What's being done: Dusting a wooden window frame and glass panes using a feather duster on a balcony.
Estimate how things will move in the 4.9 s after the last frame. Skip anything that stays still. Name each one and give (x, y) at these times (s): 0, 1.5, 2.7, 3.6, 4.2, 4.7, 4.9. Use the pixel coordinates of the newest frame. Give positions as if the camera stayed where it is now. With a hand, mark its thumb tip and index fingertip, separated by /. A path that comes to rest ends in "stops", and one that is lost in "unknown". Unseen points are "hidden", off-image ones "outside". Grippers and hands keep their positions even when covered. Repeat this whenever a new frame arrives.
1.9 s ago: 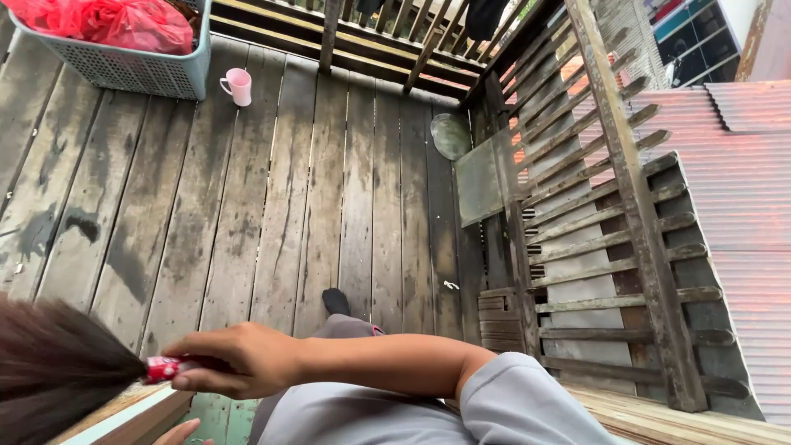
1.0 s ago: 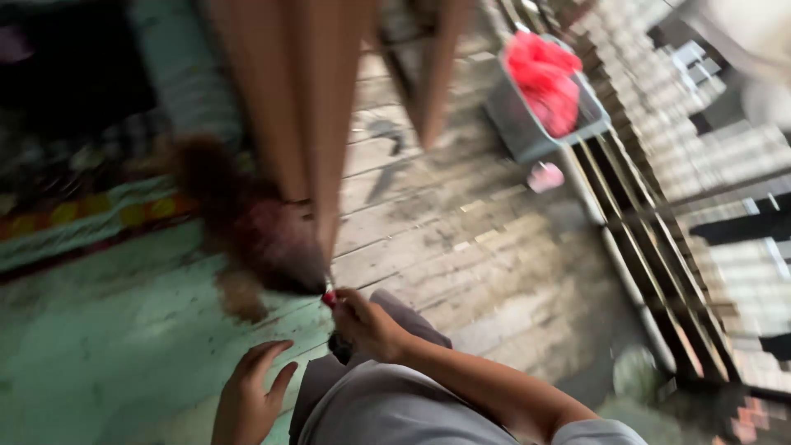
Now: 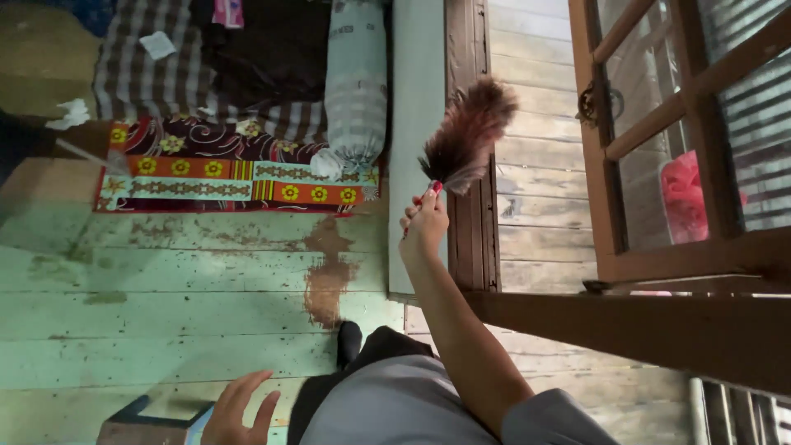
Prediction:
brown feather duster with red handle: (460, 148) (465, 213) (433, 31) (433, 96) (447, 192) (442, 92) (437, 9)
left hand: (277, 388)/(274, 372) (309, 134)/(327, 136) (348, 45)/(358, 60) (336, 57)/(351, 67) (333, 45)/(347, 55) (340, 62)/(355, 73) (330, 60)/(344, 68)
right hand: (434, 191)/(421, 197) (398, 234)/(384, 230) (375, 61)/(386, 76) (360, 103)/(372, 121) (364, 182)/(373, 200) (367, 92)/(379, 103) (381, 42)/(388, 52)

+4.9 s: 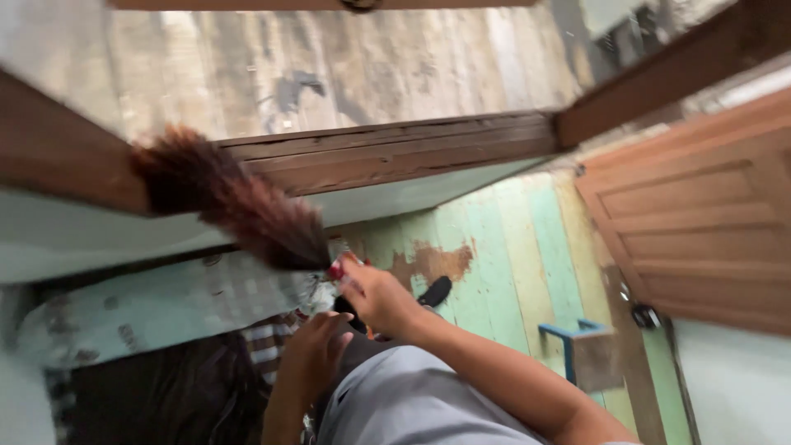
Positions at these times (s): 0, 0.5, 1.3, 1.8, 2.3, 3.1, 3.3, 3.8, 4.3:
brown feather duster with red handle: (257, 220) (261, 204) (476, 168) (148, 200) outside (479, 154) (478, 149) (321, 14) hidden
left hand: (347, 336)/(349, 316) (333, 337)/(334, 320) (369, 303)/(372, 286) (300, 321)/(294, 306) (283, 306)/(277, 290) (306, 260)/(299, 236) (259, 216)/(202, 202) (252, 194)/(200, 186) (248, 193)/(205, 181)
right hand: (343, 282)/(338, 269) (341, 263)/(333, 233) (478, 243)/(481, 227) (256, 293)/(233, 273) (134, 268)/(90, 202) (500, 224)/(502, 204) (502, 216)/(498, 216) (430, 5)/(426, 12) unknown

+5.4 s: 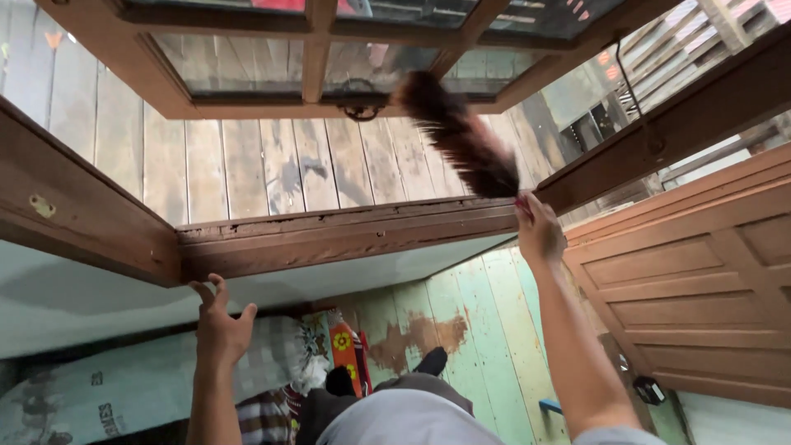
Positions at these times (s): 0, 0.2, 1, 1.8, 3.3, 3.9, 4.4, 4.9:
brown feather duster with red handle: (471, 146) (517, 175) (382, 245) (418, 240) (311, 245) (495, 241) (462, 228) (206, 270)
left hand: (252, 302)/(216, 273) (253, 306)/(211, 274) (313, 339)/(304, 326) (379, 368)/(382, 372) (303, 339)/(291, 311) (442, 286)/(444, 262) (411, 282)/(409, 258) (226, 369)/(198, 349)
right hand: (518, 207)/(522, 194) (512, 249)/(515, 246) (427, 321)/(425, 298) (436, 319)/(439, 296) (391, 384)/(384, 370) (414, 373)/(411, 363) (418, 372)/(414, 362) (382, 373)/(374, 366)

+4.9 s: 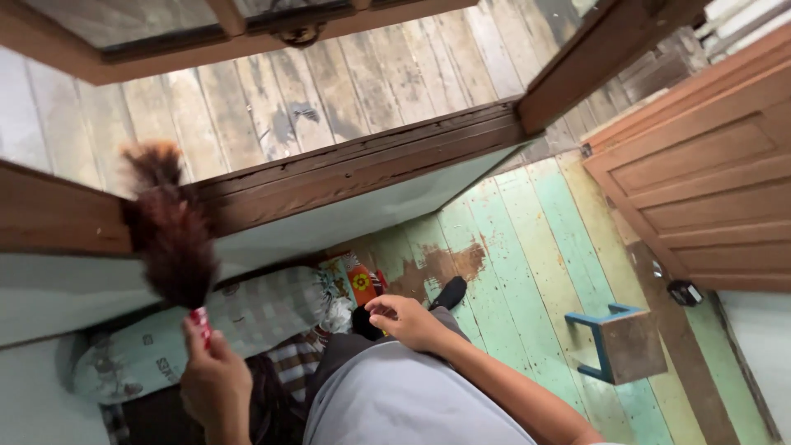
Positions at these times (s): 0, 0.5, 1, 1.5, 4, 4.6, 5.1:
brown feather duster with red handle: (176, 241) (392, 193) (289, 205) (275, 215) outside (403, 161) (505, 169)
left hand: (216, 331)/(188, 315) (408, 309)/(390, 259) (357, 314)/(359, 294) (319, 340)/(317, 320) (307, 316)/(305, 298) (325, 323)/(324, 303) (352, 309)/(354, 289)
right hand: (372, 317)/(366, 310) (397, 275)/(390, 287) (345, 265)/(347, 276) (352, 261)/(343, 238) outside (450, 226)/(449, 201) (498, 245)/(505, 221)

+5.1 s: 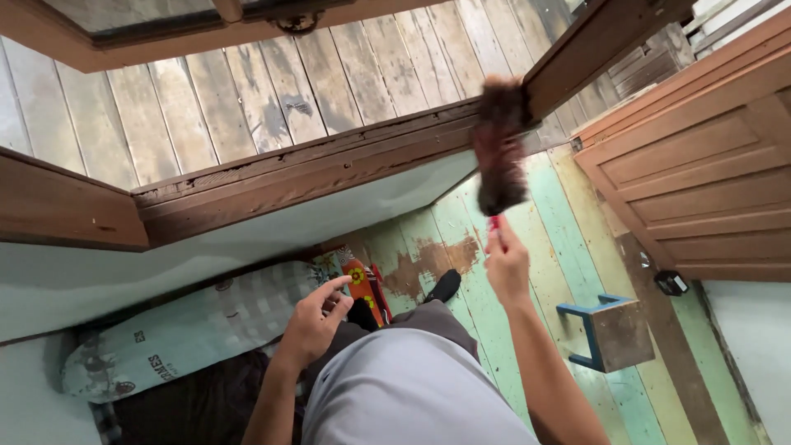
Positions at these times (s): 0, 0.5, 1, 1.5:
brown feather duster with red handle: (499, 158) (418, 161) (373, 186) (364, 182)
left hand: (350, 298)/(351, 278) (350, 309)/(351, 290) (360, 303)/(363, 285) (307, 280)/(304, 259)
right hand: (493, 233)/(500, 210) (454, 235)/(453, 215) (400, 266)/(393, 252) (403, 255)/(401, 234)

